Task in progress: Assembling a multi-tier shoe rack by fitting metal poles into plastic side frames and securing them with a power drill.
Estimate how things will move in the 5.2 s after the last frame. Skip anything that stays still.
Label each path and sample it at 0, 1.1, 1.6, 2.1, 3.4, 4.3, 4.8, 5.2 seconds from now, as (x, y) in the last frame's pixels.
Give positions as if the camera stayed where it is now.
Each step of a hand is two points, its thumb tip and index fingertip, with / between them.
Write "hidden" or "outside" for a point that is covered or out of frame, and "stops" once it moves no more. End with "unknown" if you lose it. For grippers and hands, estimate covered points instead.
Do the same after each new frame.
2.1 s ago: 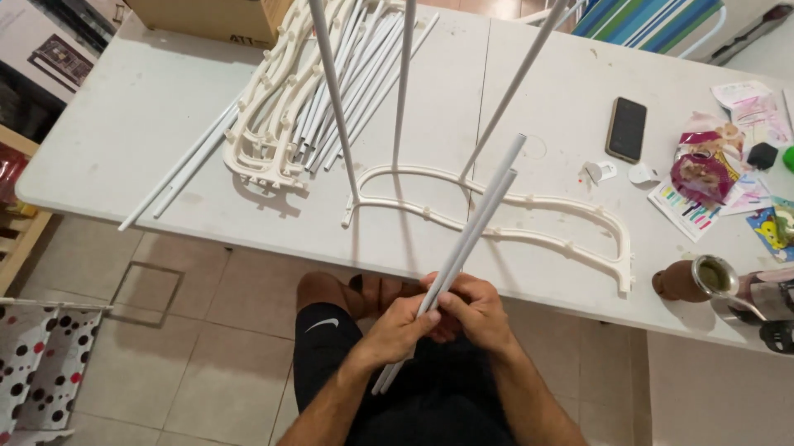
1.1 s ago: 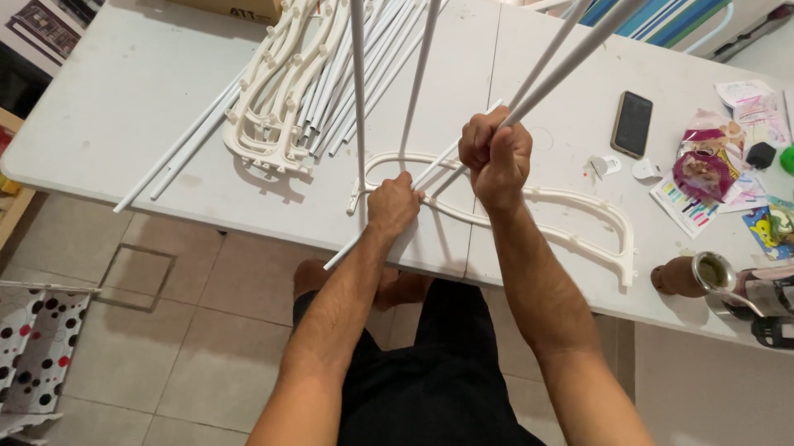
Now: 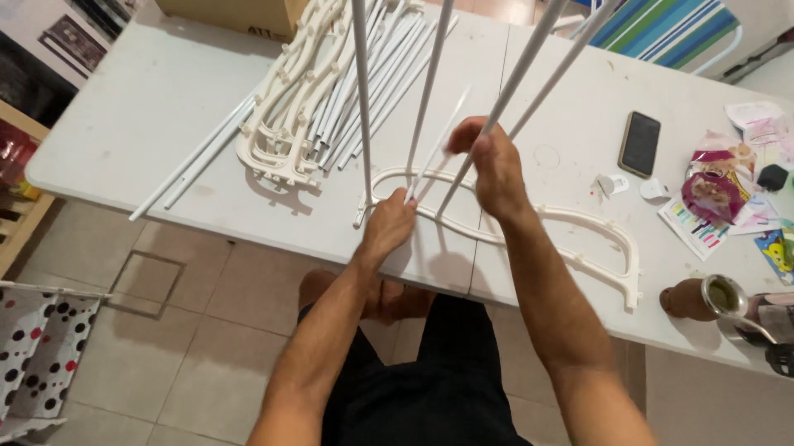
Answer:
white metal pole: (496, 111) (456, 120) stops
white metal pole: (428, 167) (721, 154) (692, 139) (670, 135) (587, 148) stops
white metal pole: hidden hidden hidden hidden hidden (388, 299) (643, 360) (676, 247)
white metal pole: hidden hidden hidden hidden hidden (343, 273) (504, 266) (531, 179)
white metal pole: hidden hidden hidden hidden hidden (353, 306) (498, 271) (514, 163)
left hand: (414, 200)/(408, 204) (478, 238)/(480, 240) (476, 236)/(480, 239) (477, 235)/(480, 239) (206, 165)/(203, 157) (422, 402)/(424, 393) (433, 345)/(438, 349) (452, 250)/(449, 237)
right hand: (491, 139)/(473, 142) (622, 175)/(595, 197) (576, 171)/(561, 200) (560, 168)/(566, 192) (525, 300)/(523, 299) (371, 368)/(352, 301) (575, 368)/(544, 360) (668, 259)/(629, 254)

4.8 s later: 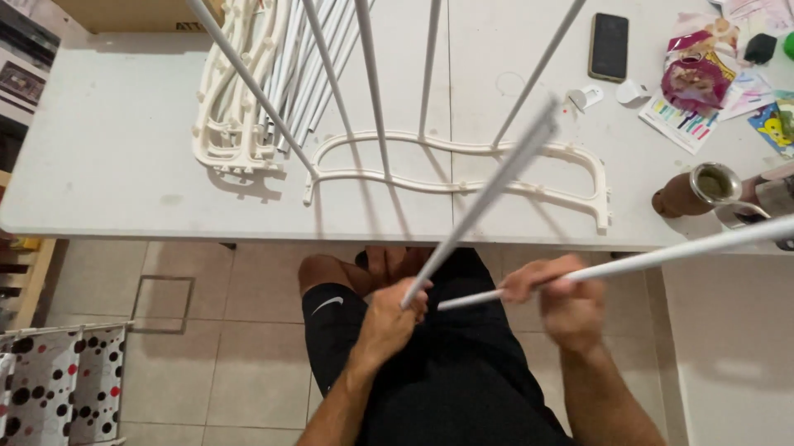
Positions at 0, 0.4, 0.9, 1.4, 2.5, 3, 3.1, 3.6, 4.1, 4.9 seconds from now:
white metal pole: (620, 265) (641, 141) (575, 73) (569, 62) (578, 31) stops
white metal pole: (481, 204) (497, 108) (467, 155) (467, 160) (712, 240) outside outside outside (714, 63) (670, 63)
white metal pole: (476, 211) (475, 95) (483, 112) (483, 117) (556, 181) (584, 127) (579, 127) (575, 129) (575, 128) (567, 151)
left hand: (424, 296)/(430, 300) (430, 200)/(426, 188) (452, 183)/(437, 184) (453, 182)/(435, 183) (476, 264)/(474, 255) (548, 152)/(542, 153) (545, 151)/(539, 153) (549, 148)/(542, 152) (550, 147)/(543, 151) (545, 237)/(545, 243)
right hand: (553, 287)/(524, 287) (629, 152)/(593, 159) (545, 117)/(513, 135) (546, 112)/(516, 142) (656, 252)/(630, 248) (745, 131)/(677, 132) (728, 120)/(664, 126) (692, 112)/(639, 128) (696, 89)/(646, 113) (574, 215)/(565, 205)

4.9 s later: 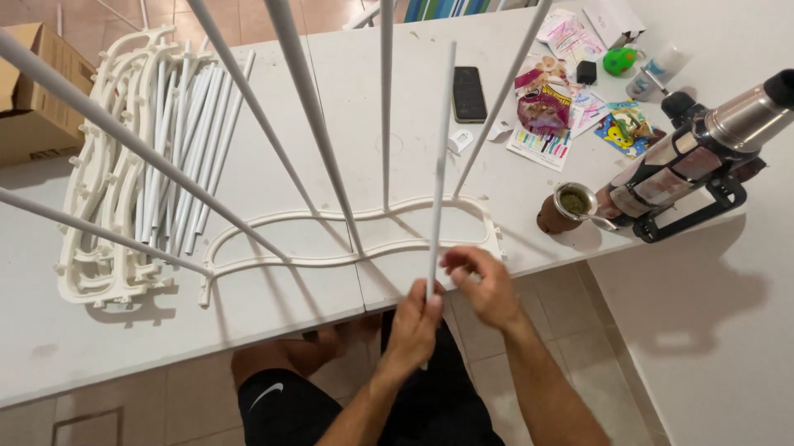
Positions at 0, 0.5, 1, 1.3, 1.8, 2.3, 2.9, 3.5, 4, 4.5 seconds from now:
white metal pole: (438, 204) (581, 183) (549, 159) (522, 137) (488, 136) stops
steel thermos with black handle: (695, 155) (695, 155) (695, 155) (695, 155) (695, 155) (695, 155) (695, 217) (704, 247) (709, 246) (708, 241)
left hand: (435, 293)/(441, 295) (436, 248)/(433, 235) (436, 243)/(431, 241) (434, 242)/(431, 242) (434, 246)/(428, 244) stops
right hand: (455, 265)/(447, 256) (522, 213)/(497, 220) (473, 216)/(460, 228) (475, 201)/(463, 220) (447, 210)/(445, 212) (670, 232)/(708, 248) (768, 183)/(793, 232) (711, 211)/(746, 242) (707, 208)/(746, 238) (707, 203)/(747, 233)

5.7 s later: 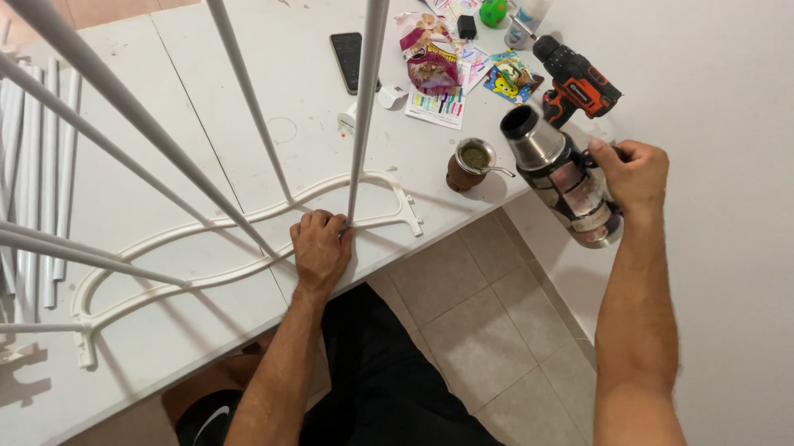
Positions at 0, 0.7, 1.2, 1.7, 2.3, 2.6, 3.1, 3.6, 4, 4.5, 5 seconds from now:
steel thermos with black handle: (562, 176) (577, 97) (559, 93) stops
brown mate cup with metal straw: (470, 164) (470, 164) (470, 164) (472, 165) (470, 177) (455, 242) (439, 321) (445, 336) (451, 337) stops
right hand: (594, 141)/(617, 174) (600, 105)/(597, 122) (491, 183)/(529, 148) (455, 179)/(497, 131) (451, 195)/(507, 137) (425, 287)/(494, 180) (419, 380)/(474, 248) (423, 399)/(480, 268) (428, 401)/(489, 268) (437, 390)/(496, 272) (437, 383)/(496, 270)

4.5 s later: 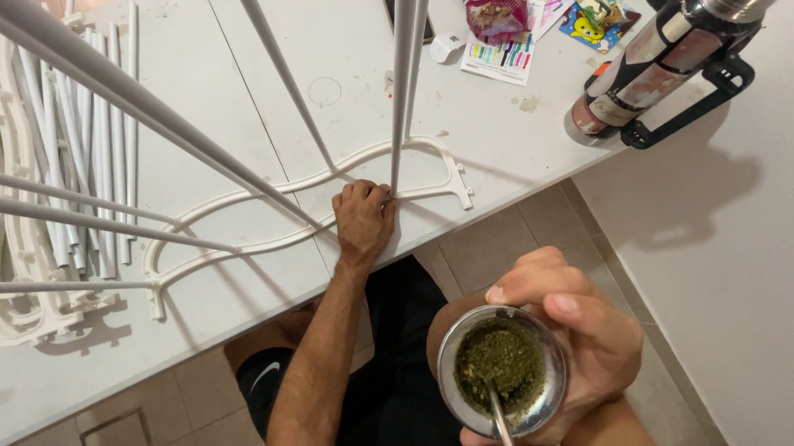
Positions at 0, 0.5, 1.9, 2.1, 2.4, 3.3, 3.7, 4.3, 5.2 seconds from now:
brown mate cup with metal straw: (498, 368) (496, 361) (571, 137) (546, 138) stops
wavy white plastic side frame: (19, 223) (19, 223) (19, 223) (19, 223) (19, 223) (19, 223) (19, 223) outside outside
left hand: (393, 202)/(389, 192) (394, 202)/(388, 194) (402, 252)/(397, 242) (376, 333)/(370, 323) (281, 401)/(272, 388) outside outside (36, 332)/(65, 318) outside
right hand: (472, 430)/(558, 302) (472, 422)/(559, 299) (556, 133)/(594, 112) (574, 165)/(584, 191) (430, 294)/(432, 284) (364, 323)/(357, 307) (347, 307)/(338, 297) (369, 294)/(371, 288) (363, 290)/(366, 285)

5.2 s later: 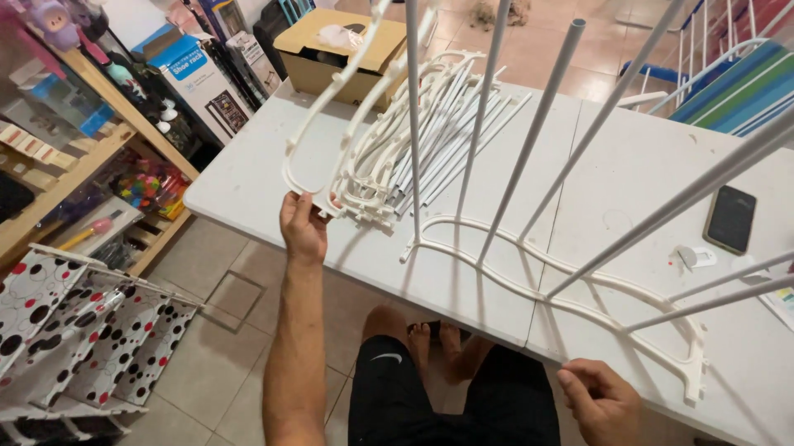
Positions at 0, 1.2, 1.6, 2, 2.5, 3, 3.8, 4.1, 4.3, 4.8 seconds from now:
wavy white plastic side frame: (354, 87) outside outside outside outside (737, 46) (726, 133) (724, 132) (721, 113) (720, 115)
left hand: (308, 194)/(312, 190) outside outside outside outside outside outside outside outside/(454, 14) outside/(463, 17)

